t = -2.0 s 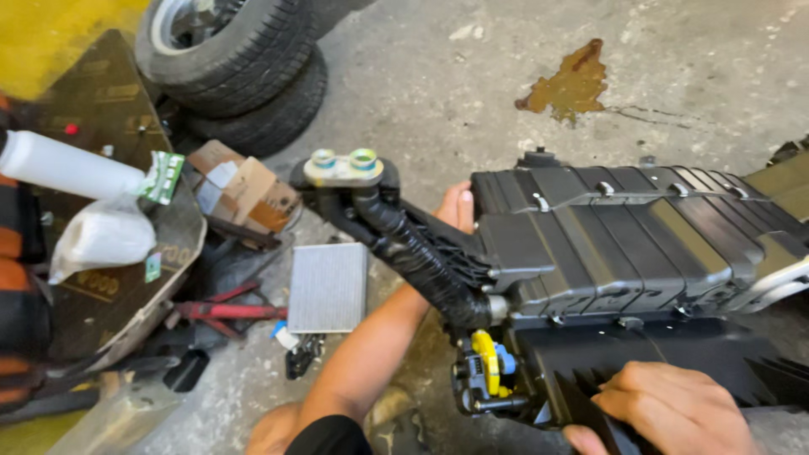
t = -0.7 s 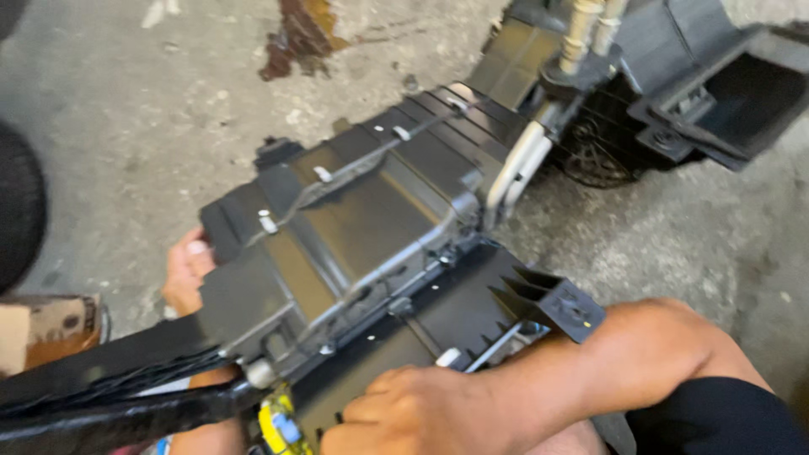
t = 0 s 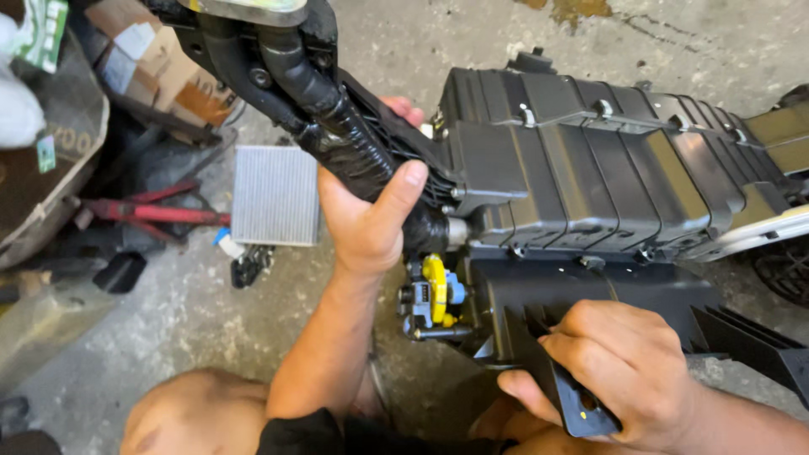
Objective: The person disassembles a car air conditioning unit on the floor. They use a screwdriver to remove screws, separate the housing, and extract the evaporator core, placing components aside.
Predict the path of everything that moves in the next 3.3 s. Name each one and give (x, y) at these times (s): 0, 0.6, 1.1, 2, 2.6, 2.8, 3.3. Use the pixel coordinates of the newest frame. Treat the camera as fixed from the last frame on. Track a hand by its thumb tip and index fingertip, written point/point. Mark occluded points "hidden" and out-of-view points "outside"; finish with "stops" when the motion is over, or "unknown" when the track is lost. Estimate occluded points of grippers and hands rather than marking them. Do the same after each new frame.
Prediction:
black evaporator and blower housing with pipes: (594, 171) (605, 123) (600, 93) (617, 59) (603, 41) (603, 44) (625, 30)
black heater box with yellow levers: (582, 310) (559, 317) (548, 326) (558, 311) (558, 308) (549, 312) (551, 301)
left hand: (420, 162)/(385, 107) (406, 42)/outside outside outside outside outside (377, 340)/(436, 268)
right hand: (515, 381)/(552, 358) (507, 431)/(528, 421) (483, 444)/(533, 437) (527, 438)/(545, 422) (520, 401)/(527, 404) (528, 417)/(545, 414) (544, 389)/(551, 316)

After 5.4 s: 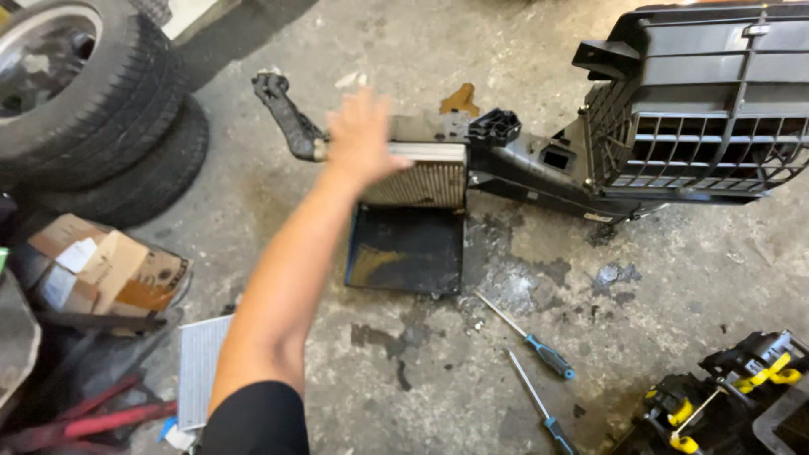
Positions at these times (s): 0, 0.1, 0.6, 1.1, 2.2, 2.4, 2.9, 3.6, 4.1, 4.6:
black evaporator and blower housing with pipes: (468, 158) (468, 158) (479, 168) (482, 186) (430, 230) stops
blue and black Phillips screwdriver: (541, 407) (541, 407) (541, 407) (550, 393) hidden hidden (425, 246) (438, 218) (402, 205) hidden
left hand: (411, 174)/(392, 109) (384, 183)/(366, 106) (377, 183)/(364, 121) (379, 206)/(365, 146) (326, 260)/(303, 199) stops
right hand: (737, 354)/(801, 323) (726, 350)/(803, 321) (532, 358)/(548, 355) (541, 393)/(561, 380) (485, 256)/(484, 230) (458, 232)/(459, 209) (453, 232)/(457, 217) (454, 175)/(468, 166) (418, 202)/(417, 175) (409, 199)/(418, 186)

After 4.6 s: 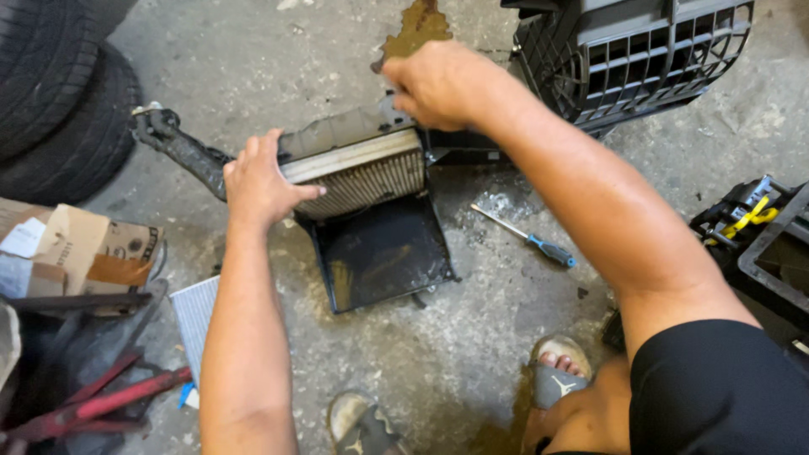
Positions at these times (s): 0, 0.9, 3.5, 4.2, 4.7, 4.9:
black evaporator and blower housing with pipes: (423, 149) (422, 149) (427, 130) (436, 123) (443, 138) (434, 144)
blue and black Phillips screwdriver: hidden hidden hidden (549, 162) (644, 178) (640, 186)
left hand: (320, 194)/(277, 130) (320, 194)/(276, 130) (229, 374)/(216, 382) (187, 115)/(218, 128) (215, 133)/(219, 139) (224, 142)/(215, 142)
right hand: (404, 103)/(412, 88) (428, 113)/(426, 75) unknown

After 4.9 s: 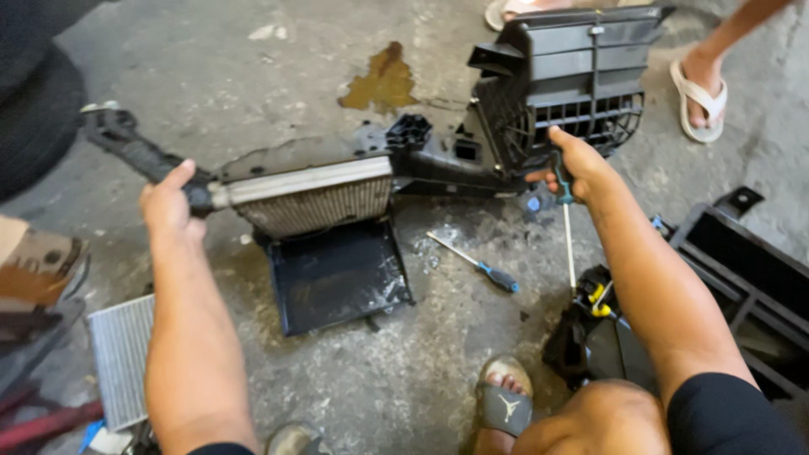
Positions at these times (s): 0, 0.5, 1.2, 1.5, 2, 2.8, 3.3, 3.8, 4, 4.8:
black evaporator and blower housing with pipes: (392, 177) (402, 137) (414, 170) (405, 178) (407, 177) (395, 186) (388, 190) (407, 177) (420, 180) (438, 180)
blue and black Phillips screwdriver: (566, 215) (537, 223) (498, 275) (483, 288) (425, 343) (420, 333) (414, 337) stops
blue and black flathead screwdriver: (477, 263) (477, 263) (477, 263) (477, 263) (477, 263) (477, 263) (481, 251) (483, 288) (406, 216) (325, 224)
left hand: (190, 152)/(180, 152) (179, 85)/(132, 49) (206, 163)/(136, 128) (202, 170)/(137, 132) (143, 174)/(153, 149) (169, 223)/(171, 189) (177, 218)/(174, 179) (263, 134)/(274, 136) (310, 165)/(319, 136) (325, 163)/(343, 151)
right hand: (551, 124)/(530, 151) (559, 145)/(530, 156) (504, 197)/(487, 216) (438, 226)/(440, 242) (409, 282)/(414, 303) (418, 273)/(426, 296) (485, 279)/(503, 251) (568, 292)/(522, 272) (471, 252)/(456, 204) (380, 254)/(368, 209)

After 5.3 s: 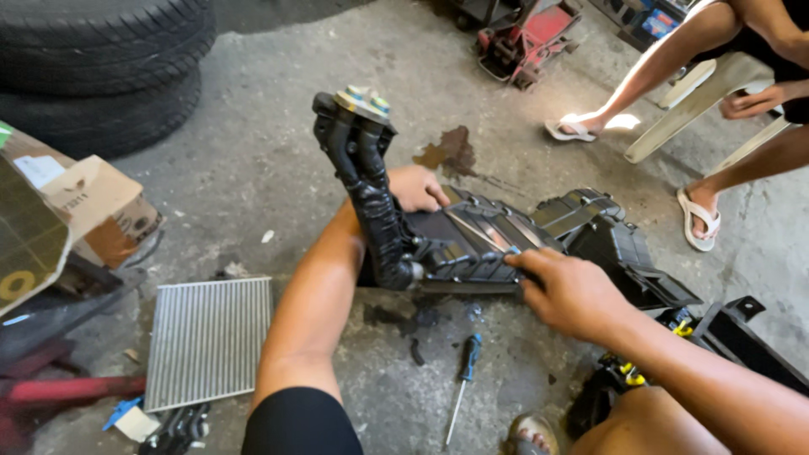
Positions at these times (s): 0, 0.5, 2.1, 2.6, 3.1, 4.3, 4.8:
black evaporator and blower housing with pipes: (506, 246) (499, 248) (495, 249) (439, 227) (439, 227) (486, 254) (481, 250)
blue and black flathead screwdriver: (503, 250) (505, 249) (516, 258) (477, 201) hidden (533, 251) (525, 257)
left hand: (434, 209)/(447, 202) (432, 208)/(441, 201) (407, 169)/(409, 165) (295, 238)/(288, 238) (173, 322)/(146, 332) (442, 207)/(447, 205) (445, 206)/(449, 206)
right hand: (524, 289)/(507, 262) (521, 281)/(506, 256) (523, 301)/(534, 259) (475, 235)/(485, 222) (474, 236)/(475, 229) (534, 285)/(534, 261) (528, 289)/(529, 267)

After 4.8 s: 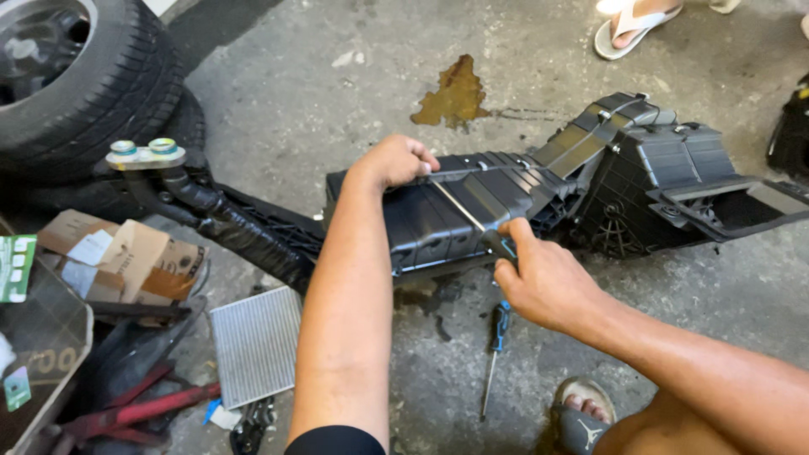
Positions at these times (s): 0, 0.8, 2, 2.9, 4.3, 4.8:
black evaporator and blower housing with pipes: (480, 209) (486, 208) (487, 202) (492, 225) (484, 223) (448, 201)
blue and black flathead screwdriver: (483, 229) (486, 221) (477, 214) (560, 213) (545, 225) (514, 148)
left hand: (426, 171)/(433, 167) (432, 170)/(439, 166) (434, 163)/(443, 159) (434, 162)/(435, 159) (489, 179)/(475, 181) (490, 147)/(474, 146)
right hand: (502, 263)/(508, 232) (508, 250)/(514, 226) (501, 261)/(493, 230) (586, 242)/(578, 218) (564, 261)/(567, 240) (525, 190)/(538, 170)

